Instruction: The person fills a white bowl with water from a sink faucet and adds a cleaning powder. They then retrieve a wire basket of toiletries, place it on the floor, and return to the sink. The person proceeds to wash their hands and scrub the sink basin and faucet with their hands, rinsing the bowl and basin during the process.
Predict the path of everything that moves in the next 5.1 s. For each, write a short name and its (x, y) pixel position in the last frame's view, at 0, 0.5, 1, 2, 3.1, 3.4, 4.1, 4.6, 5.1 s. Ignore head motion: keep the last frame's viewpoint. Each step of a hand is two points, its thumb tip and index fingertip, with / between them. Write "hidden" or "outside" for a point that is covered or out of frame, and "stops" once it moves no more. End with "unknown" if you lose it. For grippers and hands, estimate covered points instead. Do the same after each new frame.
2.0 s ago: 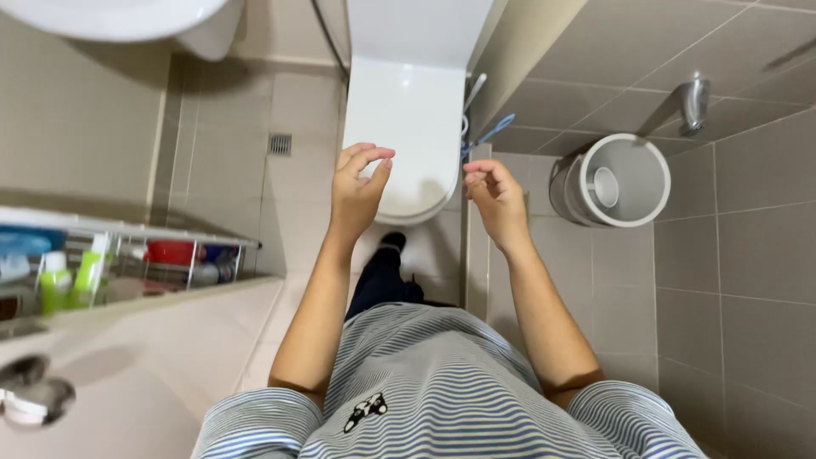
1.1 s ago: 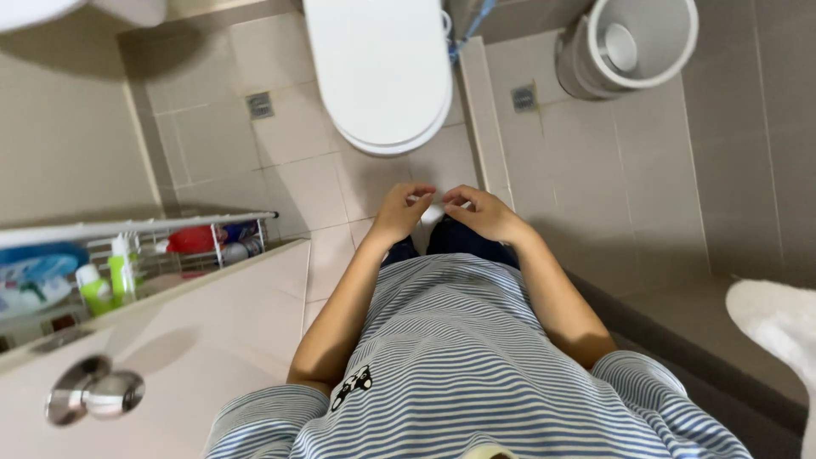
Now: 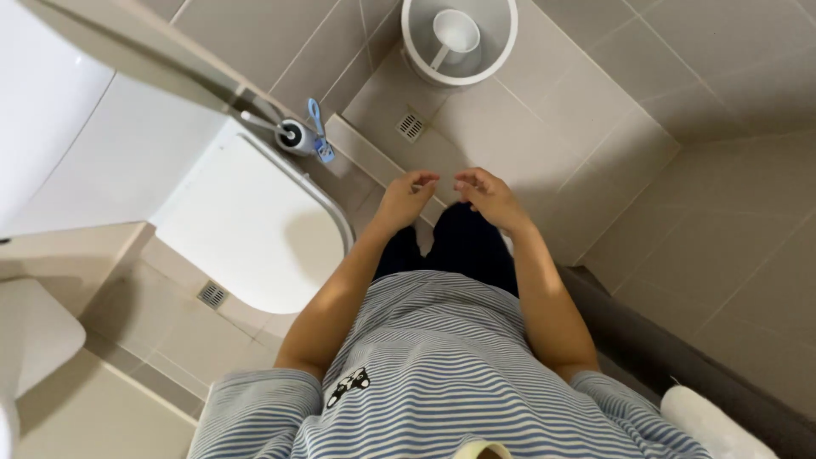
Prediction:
white plastic water dipper: (455, 32) (455, 32) (455, 32) (449, 42) outside outside (443, 6) (350, 243) (327, 426)
left hand: (433, 184)/(434, 175) (452, 98)/(449, 89) (456, 56)/(448, 46) (432, 47)/(427, 46) (482, 20)/(476, 34) (497, 7)/(491, 30) (449, 63)/(440, 82) (372, 284)/(372, 289) (359, 436)/(372, 429)
right hand: (459, 189)/(455, 181) (475, 109)/(471, 103) (467, 67)/(465, 65) (431, 77)/(438, 78) (476, 56)/(477, 46) (491, 55)/(487, 45) (498, 87)/(484, 80) (401, 262)/(395, 259) (361, 416)/(348, 417)

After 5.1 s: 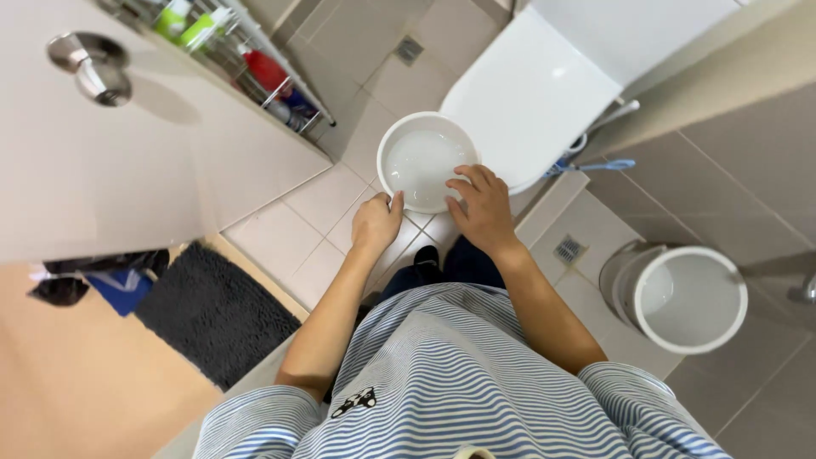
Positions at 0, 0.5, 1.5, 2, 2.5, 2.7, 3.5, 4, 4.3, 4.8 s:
white plastic water dipper: (427, 162) (388, 89) outside outside outside outside outside outside stops
left hand: (401, 194)/(391, 207) (371, 141)/(369, 160) outside outside outside outside outside outside outside outside
right hand: (451, 199)/(451, 184) (408, 171)/(408, 134) outside outside outside outside outside outside outside outside

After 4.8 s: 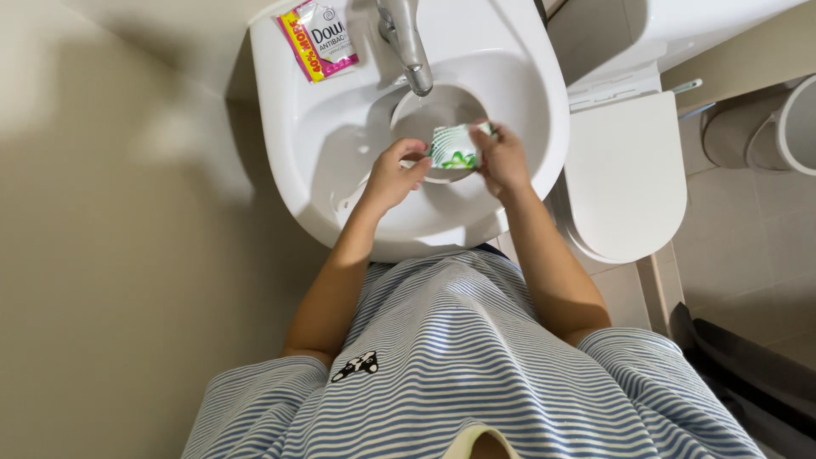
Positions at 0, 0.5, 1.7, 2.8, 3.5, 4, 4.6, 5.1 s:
green and white Ariel sachet: (456, 147) (470, 128) (480, 63) (454, 18) stops
pink and yellow Downy sachet: (319, 40) (319, 40) (319, 40) (335, 68) (422, 140) (426, 142) (411, 144) (367, 130)
left hand: (431, 160)/(428, 150) (413, 160)/(414, 154) (436, 116)/(432, 101) (322, 85)/(311, 77) (419, 156)/(405, 144) (418, 153)/(410, 148) (398, 148)/(394, 151) (359, 135)/(355, 129)
right hand: (475, 127)/(470, 127) (465, 117)/(474, 97) (499, 79)/(500, 70) (462, 113)/(461, 106) (419, 173)/(416, 179) (422, 163)/(419, 178) (426, 155)/(421, 178) (440, 155)/(435, 132)

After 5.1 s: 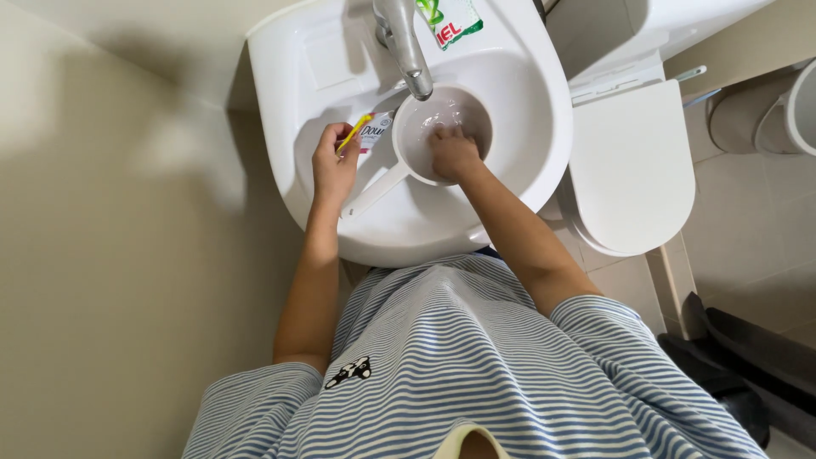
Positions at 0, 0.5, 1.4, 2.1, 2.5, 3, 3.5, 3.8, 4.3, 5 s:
pink and yellow Downy sachet: (366, 134) (367, 134) (385, 133) (390, 139) (390, 142) (388, 141) (403, 138) (427, 139) (504, 84) (458, 50)
left hand: (359, 139)/(354, 133) (357, 136)/(353, 130) (373, 140)/(370, 133) (377, 141)/(377, 140) (377, 141)/(378, 135) (375, 141)/(373, 136) (389, 147)/(384, 140) (411, 147)/(404, 142) (482, 86)/(471, 82) (445, 52)/(442, 57)
right hand: (441, 153)/(435, 131) (439, 164)/(430, 158) (438, 160)/(430, 150) (434, 172)/(424, 170) (435, 173)/(425, 168) (436, 156)/(439, 145) (450, 170)/(437, 169) (475, 144)/(462, 143) (525, 76)/(518, 64) (460, 11)/(472, 6)

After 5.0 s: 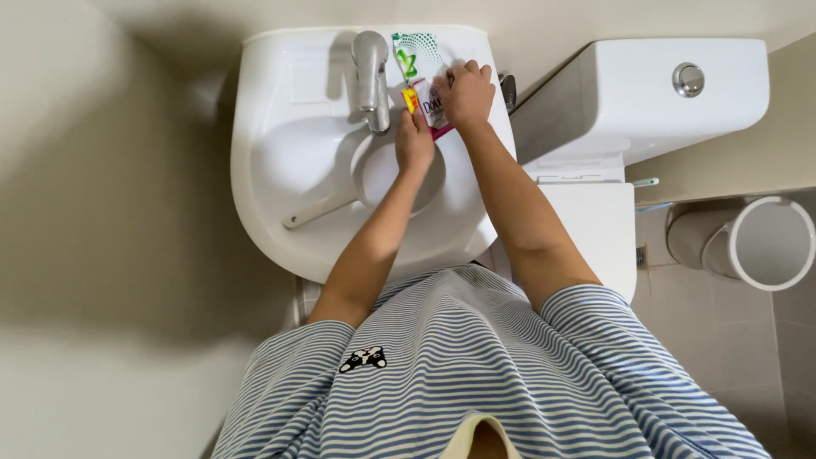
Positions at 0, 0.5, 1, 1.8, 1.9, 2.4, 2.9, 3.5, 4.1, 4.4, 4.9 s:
green and white Ariel sachet: (417, 56) (452, 57) (636, 130) (774, 382) (781, 419) outside outside outside outside outside outside
pink and yellow Downy sachet: (427, 108) (444, 121) (529, 141) (745, 344) (744, 379) outside outside outside outside hidden hidden
left hand: (419, 108)/(417, 111) (434, 112)/(439, 115) (514, 134)/(520, 134) (739, 356)/(738, 352) (744, 387)/(741, 385) outside outside outside outside outside outside
right hand: (436, 78)/(448, 76) (467, 82)/(473, 81) (623, 154)/(626, 152) (719, 377)/(721, 379) (729, 409)/(741, 419) outside outside outside outside outside outside

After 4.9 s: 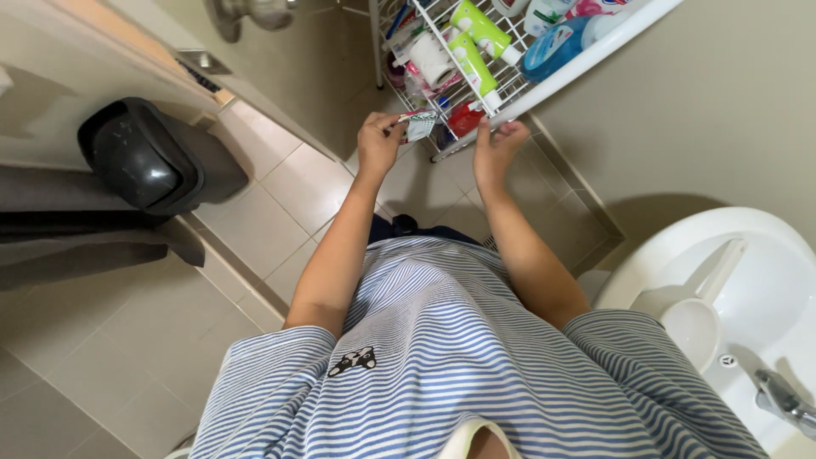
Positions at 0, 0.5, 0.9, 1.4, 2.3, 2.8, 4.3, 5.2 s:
green and white Ariel sachet: (420, 125) (460, 92) (463, 69) (488, 56) outside outside outside outside
white wire toiletry rack: (497, 61) (497, 61) outside (487, 2) outside outside outside outside
left hand: (404, 124)/(401, 115) (444, 82)/(444, 76) (451, 54)/(450, 44) (475, 41)/(475, 31) outside outside outside outside
right hand: (483, 120)/(504, 122) (551, 104)/(555, 100) (545, 94)/(542, 90) (578, 72)/(616, 65) (611, 19)/outside (624, 14)/outside outside outside

